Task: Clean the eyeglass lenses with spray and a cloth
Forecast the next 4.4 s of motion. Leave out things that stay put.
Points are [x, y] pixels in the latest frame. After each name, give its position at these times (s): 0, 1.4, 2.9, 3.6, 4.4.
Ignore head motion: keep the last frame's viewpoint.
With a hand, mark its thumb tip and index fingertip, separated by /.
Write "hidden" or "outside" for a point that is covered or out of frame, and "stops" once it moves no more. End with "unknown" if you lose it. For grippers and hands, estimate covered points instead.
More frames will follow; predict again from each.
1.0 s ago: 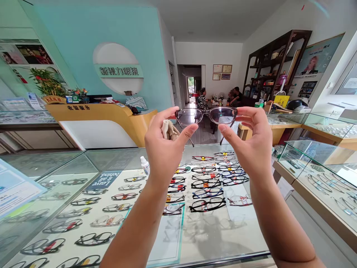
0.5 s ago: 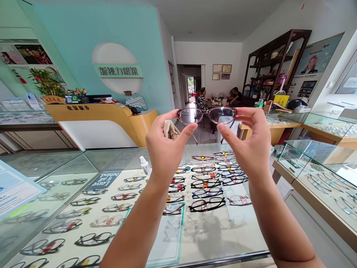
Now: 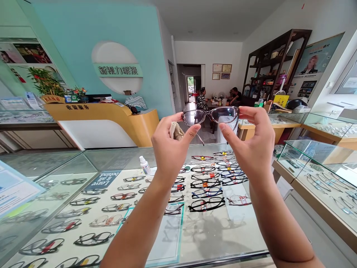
purple-brown framed eyeglasses: [210, 115] [207, 117] [202, 116] [204, 120] [205, 119]
beige cleaning cloth: [176, 131] [176, 133] [172, 131] [173, 138] [173, 133]
left hand: [200, 123]/[184, 115] [202, 124]/[180, 112] [199, 122]/[174, 107] [201, 133]/[167, 113] [203, 128]/[172, 108]
right hand: [223, 124]/[236, 110] [219, 126]/[228, 118] [225, 131]/[232, 106] [237, 115]/[234, 117] [239, 114]/[234, 113]

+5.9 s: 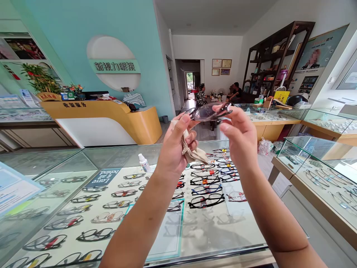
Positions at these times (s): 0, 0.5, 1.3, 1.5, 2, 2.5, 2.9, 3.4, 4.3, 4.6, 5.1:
purple-brown framed eyeglasses: [208, 113] [205, 122] [221, 156] [234, 173] [235, 179] [233, 181] hidden hidden hidden hidden hidden
black round-framed eyeglasses: hidden hidden hidden hidden hidden hidden [230, 170] [234, 167] [203, 159] [198, 161] [197, 162]
beige cleaning cloth: [191, 150] [195, 154] [174, 136] [175, 137] [173, 137] [174, 138] [177, 149] [178, 163] [184, 165] [185, 167] [183, 163]
left hand: [191, 111]/[192, 115] [206, 115]/[206, 134] [192, 134]/[177, 144] [193, 137]/[178, 145] [192, 137]/[176, 145] [193, 138]/[177, 146] [179, 158]/[171, 160] [186, 169]/[170, 174] [197, 158]/[193, 164] [199, 161]/[195, 160] [198, 162]/[193, 161]
right hand: [220, 123]/[217, 115] [200, 138]/[204, 135] [221, 172]/[226, 169] [234, 183]/[237, 182] [241, 188]/[240, 189] [243, 185]/[242, 187] [239, 176]/[236, 175] [240, 169]/[238, 169] [207, 160]/[201, 161] [202, 165]/[197, 164] [200, 163]/[201, 163]

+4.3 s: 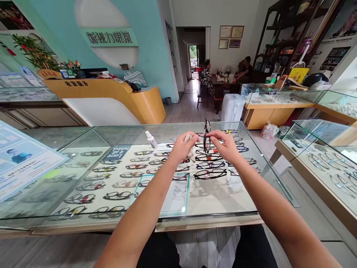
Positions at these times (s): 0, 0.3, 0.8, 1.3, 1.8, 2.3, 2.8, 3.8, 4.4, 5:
black round-framed eyeglasses: [207, 136] [203, 138] [202, 139] [206, 140] [207, 139] [212, 131] [224, 123] [222, 126] [220, 127] [217, 130]
beige cleaning cloth: [189, 141] [190, 143] [188, 139] [186, 138] [177, 134] [196, 147] [169, 135] [161, 135] [184, 147] [189, 150]
small white spray bottle: [151, 140] [151, 140] [151, 140] [151, 140] [151, 140] [151, 140] [151, 140] [152, 126] [185, 132] [186, 136]
left hand: [202, 135]/[197, 141] [203, 138]/[199, 138] [203, 139]/[198, 138] [197, 136]/[196, 135] [183, 130]/[184, 128] [204, 144]/[205, 144] [175, 126]/[157, 122] [160, 123]/[158, 126] [185, 123]/[187, 128] [188, 130]/[188, 132]
right hand: [211, 138]/[205, 138] [207, 142]/[201, 141] [204, 140]/[205, 140] [207, 139]/[209, 141] [208, 138]/[212, 140] [214, 131]/[216, 134] [226, 124]/[225, 126] [224, 127]/[221, 129] [221, 128]/[220, 132] [219, 129]/[219, 133]

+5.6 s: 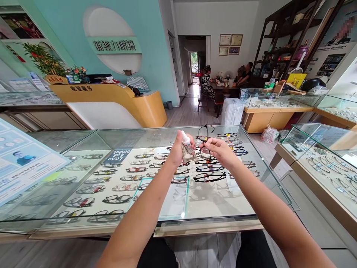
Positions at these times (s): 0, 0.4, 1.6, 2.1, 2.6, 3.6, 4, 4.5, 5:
black round-framed eyeglasses: [204, 142] [200, 146] [212, 137] [212, 137] [214, 135] [211, 137] [209, 139] stops
beige cleaning cloth: [188, 155] [187, 145] [155, 141] hidden hidden [200, 151] [200, 150] [201, 153] [202, 154]
small white spray bottle: [186, 142] [189, 144] [155, 136] [156, 140] [156, 140] [159, 142] stops
left hand: [184, 130]/[191, 144] [195, 137]/[191, 147] [161, 138]/[158, 140] [163, 143]/[158, 145] unknown
right hand: [205, 144]/[207, 147] [201, 148]/[203, 151] [213, 135]/[212, 138] [213, 136]/[212, 139] [215, 134]/[214, 137] [211, 137]/[211, 141] [209, 138]/[209, 142] stops

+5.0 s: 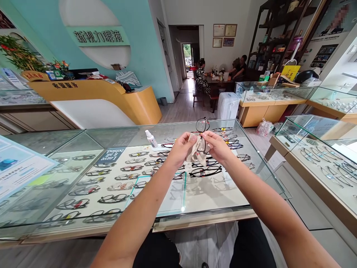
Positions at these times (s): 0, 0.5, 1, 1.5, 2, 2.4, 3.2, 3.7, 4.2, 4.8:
black round-framed eyeglasses: [201, 134] [203, 132] [204, 132] [201, 133] [204, 132] [202, 133] [203, 133] [202, 134] [199, 138] [197, 142]
beige cleaning cloth: [196, 150] [201, 148] [203, 147] [198, 148] [203, 149] [202, 149] [203, 150] [199, 149] [187, 140] [191, 142]
left hand: [199, 136]/[194, 140] [206, 145]/[204, 147] [210, 148]/[207, 144] [202, 138]/[202, 140] [208, 147]/[207, 144] [210, 148]/[207, 145] [209, 148]/[207, 147] [200, 137]/[201, 146] [183, 127]/[191, 133] [198, 140]/[194, 138]

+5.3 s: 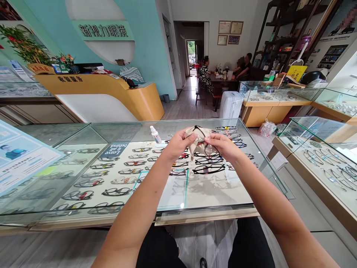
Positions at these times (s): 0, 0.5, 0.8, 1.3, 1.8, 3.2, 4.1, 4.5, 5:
black round-framed eyeglasses: [204, 140] [200, 145] [204, 142] [200, 145] [202, 142] [214, 129] [209, 130] [206, 66] [205, 71]
beige cleaning cloth: [197, 139] [194, 141] [195, 139] [194, 141] [198, 139] [186, 141] [187, 137] [168, 88] [166, 92]
left hand: [201, 135]/[199, 136] [196, 127]/[194, 138] [197, 131]/[198, 135] [199, 130]/[195, 137] [204, 141]/[199, 134] [185, 121]/[185, 133] [208, 136]/[190, 122] [201, 80]/[162, 55] [203, 78]/[170, 65]
right hand: [203, 139]/[203, 144] [199, 143]/[199, 147] [203, 140]/[203, 143] [199, 145]/[196, 149] [202, 142]/[203, 145] [216, 127]/[216, 133] [225, 128]/[225, 125] [224, 88]/[246, 42] [228, 85]/[243, 53]

